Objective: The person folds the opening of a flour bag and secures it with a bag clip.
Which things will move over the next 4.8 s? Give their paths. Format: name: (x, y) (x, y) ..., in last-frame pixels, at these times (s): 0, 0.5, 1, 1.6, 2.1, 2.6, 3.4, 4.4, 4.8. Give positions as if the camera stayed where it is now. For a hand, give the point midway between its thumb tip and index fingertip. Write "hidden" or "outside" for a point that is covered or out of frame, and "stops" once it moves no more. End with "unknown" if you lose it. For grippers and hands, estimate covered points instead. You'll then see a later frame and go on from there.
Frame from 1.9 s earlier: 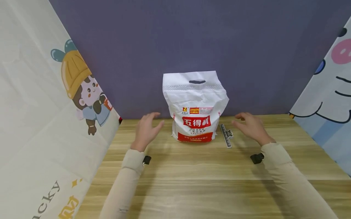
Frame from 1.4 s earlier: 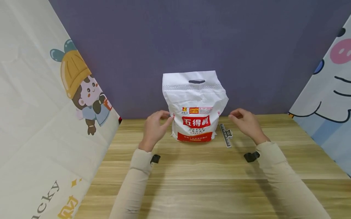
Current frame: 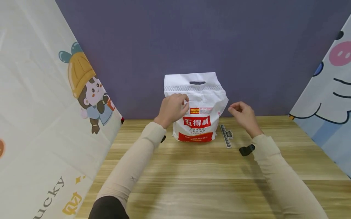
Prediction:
left hand: (189, 102) (193, 98) (198, 91) (199, 80) (207, 77) stops
right hand: (233, 108) (232, 106) (231, 104) (228, 103) (226, 104) stops

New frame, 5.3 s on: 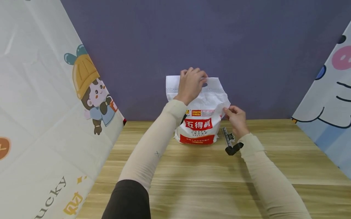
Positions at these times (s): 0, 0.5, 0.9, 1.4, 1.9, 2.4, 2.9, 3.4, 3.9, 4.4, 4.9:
left hand: (209, 78) (209, 78) (208, 78) (208, 79) (207, 79) (208, 78) (210, 78) (223, 82) (221, 89) (217, 93) (216, 93)

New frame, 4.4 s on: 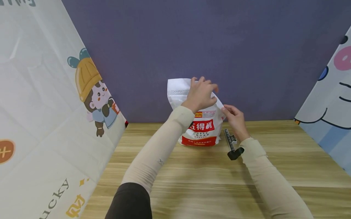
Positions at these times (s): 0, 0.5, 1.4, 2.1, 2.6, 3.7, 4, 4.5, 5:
left hand: (218, 94) (217, 94) (215, 94) (212, 91) (209, 90) stops
right hand: (225, 106) (224, 107) (226, 110) (228, 113) (229, 114) (236, 119) (239, 127) (237, 137) (237, 139)

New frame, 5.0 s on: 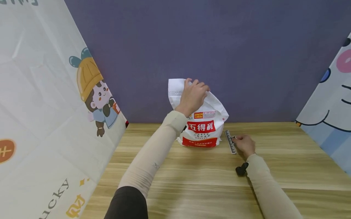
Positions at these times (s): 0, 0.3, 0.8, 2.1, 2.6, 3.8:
metal bag clip: (231, 142) (232, 142) (233, 143) (242, 131) (243, 125) (235, 116)
right hand: (238, 140) (238, 141) (238, 140) (250, 126) (250, 121) (245, 114)

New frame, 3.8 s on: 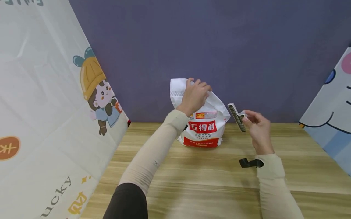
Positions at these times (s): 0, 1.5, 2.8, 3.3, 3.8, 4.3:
metal bag clip: (237, 117) (231, 101) (223, 103) (222, 104) (220, 106) (220, 106)
right hand: (247, 114) (240, 96) (231, 98) (229, 99) stops

